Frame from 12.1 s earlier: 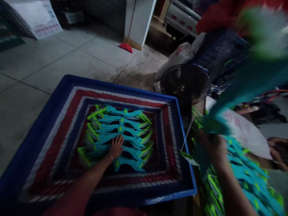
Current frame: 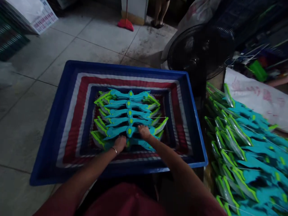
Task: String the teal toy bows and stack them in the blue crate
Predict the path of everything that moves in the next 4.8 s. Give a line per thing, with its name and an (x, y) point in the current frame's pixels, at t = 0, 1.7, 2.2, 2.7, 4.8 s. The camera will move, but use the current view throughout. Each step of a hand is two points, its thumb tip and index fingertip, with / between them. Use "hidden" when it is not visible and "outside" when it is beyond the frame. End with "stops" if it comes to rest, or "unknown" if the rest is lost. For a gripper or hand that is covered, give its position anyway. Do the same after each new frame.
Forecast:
teal toy bow with green tips: hidden (272, 163) (229, 144) (185, 126) hidden
right hand: (139, 130)/(140, 127) (278, 162)/(273, 163) unknown

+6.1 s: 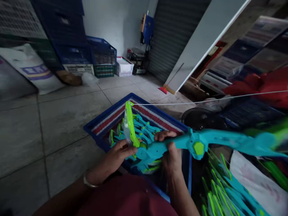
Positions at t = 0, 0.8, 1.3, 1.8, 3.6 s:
teal toy bow with green tips: (197, 146) outside outside (206, 205) (193, 133)
right hand: (168, 143)/(165, 137) (149, 169)/(159, 154) (157, 159)/(171, 154) (156, 151)/(160, 150) (177, 134)/(178, 135)

